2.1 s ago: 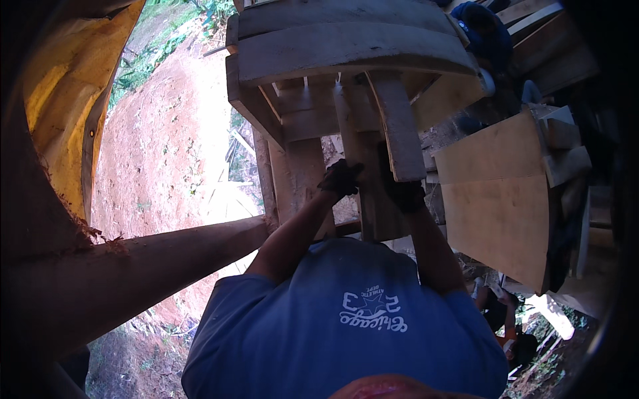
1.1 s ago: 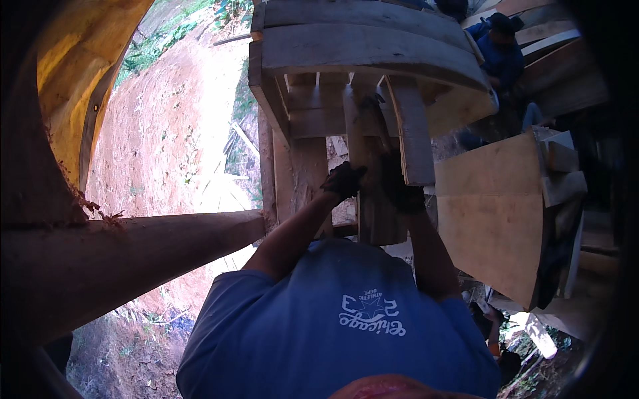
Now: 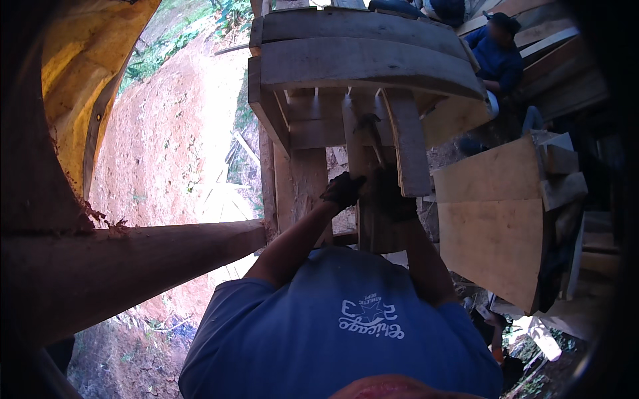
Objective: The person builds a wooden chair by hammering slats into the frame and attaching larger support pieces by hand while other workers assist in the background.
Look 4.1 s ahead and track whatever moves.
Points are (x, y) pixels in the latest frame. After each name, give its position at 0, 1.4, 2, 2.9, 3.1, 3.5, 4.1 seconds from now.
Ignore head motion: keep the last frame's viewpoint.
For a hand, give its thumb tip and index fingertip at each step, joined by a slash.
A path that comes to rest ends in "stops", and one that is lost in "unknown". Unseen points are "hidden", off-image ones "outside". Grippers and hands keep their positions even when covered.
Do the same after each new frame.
claw hammer: (376, 143) (374, 148) (382, 124) (376, 137) (381, 127) (365, 133) (372, 140)
left hand: (362, 178)/(351, 182) (365, 181)/(357, 184) (356, 193)/(359, 179) (365, 182)/(357, 183) (362, 185)/(353, 180) (362, 183)/(351, 182) (364, 179)/(353, 182)
right hand: (381, 178)/(385, 162) (385, 174)/(391, 162) (380, 176)/(384, 161) (388, 181)/(389, 166) (386, 177)/(385, 162) (373, 181)/(372, 165) (383, 175)/(385, 157)

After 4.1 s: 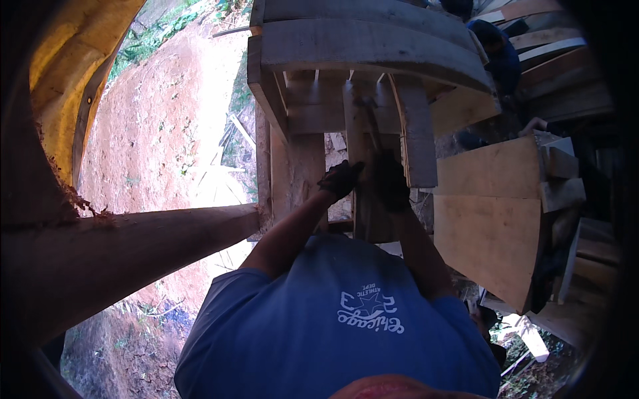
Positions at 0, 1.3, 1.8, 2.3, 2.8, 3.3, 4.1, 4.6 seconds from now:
claw hammer: (373, 128) (370, 130) (390, 114) (384, 117) (385, 115) (385, 113) (398, 226) (405, 247)
left hand: (362, 166)/(351, 169) (361, 167)/(349, 170) (360, 166)/(350, 170) (360, 167)/(351, 171) (359, 167)/(350, 171) (361, 169)/(349, 172) (348, 171)/(342, 171) (304, 226)/(310, 222)
right hand: (382, 163)/(385, 146) (380, 165)/(384, 148) (386, 165)/(390, 146) (377, 170)/(379, 152) (385, 170)/(388, 155) (380, 167)/(386, 156) (390, 241)/(395, 238) (529, 199)/(516, 194)

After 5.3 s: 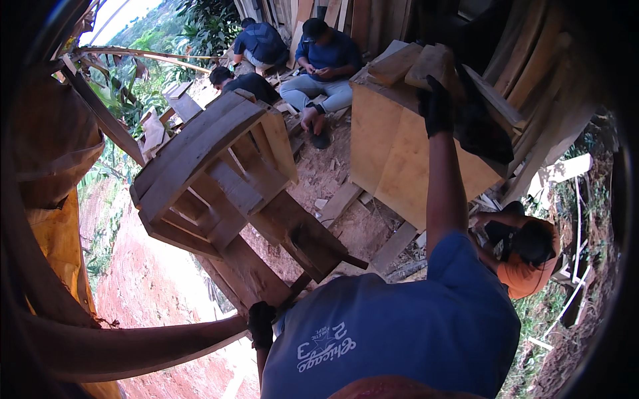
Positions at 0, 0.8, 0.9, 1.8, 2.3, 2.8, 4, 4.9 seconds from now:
flat wooden slat: (430, 67) (339, 242) (336, 242) (239, 279) (236, 299) (214, 302) (226, 264) (254, 230)
slatted wooden chair frame: (218, 172) (218, 172) (218, 172) (218, 172) (218, 172) (214, 176) (200, 168) (208, 175)
left hand: (267, 309)/(267, 306) (280, 217)/(298, 210) (286, 242)/(287, 229) (238, 334)/(219, 320) (244, 353)/(220, 338) (210, 335)/(209, 338) (205, 301)/(211, 297) (228, 258)/(229, 252)
right hand: (427, 80)/(420, 86) (417, 263)/(411, 244) (409, 254)/(401, 236) (291, 228)/(290, 216) (294, 235)/(287, 222) (265, 241)/(268, 219) (261, 235)/(265, 232) (261, 240)/(263, 213)

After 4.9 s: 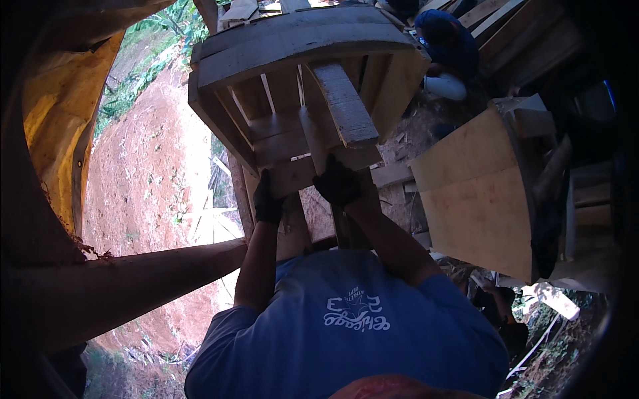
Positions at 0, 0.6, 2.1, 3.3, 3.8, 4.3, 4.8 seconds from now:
slatted wooden chair frame: (308, 85) (307, 89) (309, 100) stops
left hand: (270, 178)/(273, 170) (282, 178)/(272, 181) (283, 194)/(258, 180) (279, 198)/(262, 183) (276, 209)/(259, 195) (286, 207)/(276, 191) (287, 217)/(284, 202)
right hand: (315, 180)/(333, 154) (317, 180)/(336, 156) (361, 167)/(376, 160) (382, 180)/(384, 172) (408, 222)/(411, 215) (473, 232)/(483, 225) (568, 254)/(580, 248)

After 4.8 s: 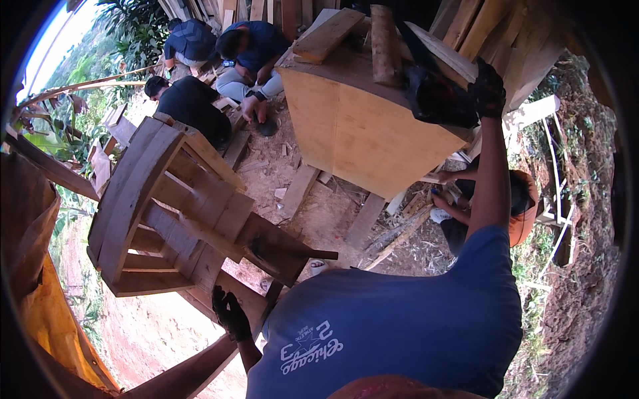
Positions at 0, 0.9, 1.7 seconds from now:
short wooden plank: (327, 35) (327, 31) (330, 13)
left hand: (229, 296)/(218, 288) (225, 327)/(214, 320) (236, 316)/(222, 312)
right hand: (473, 80)/(477, 62) (310, 50)/(313, 40) (375, 32)/(369, 12)

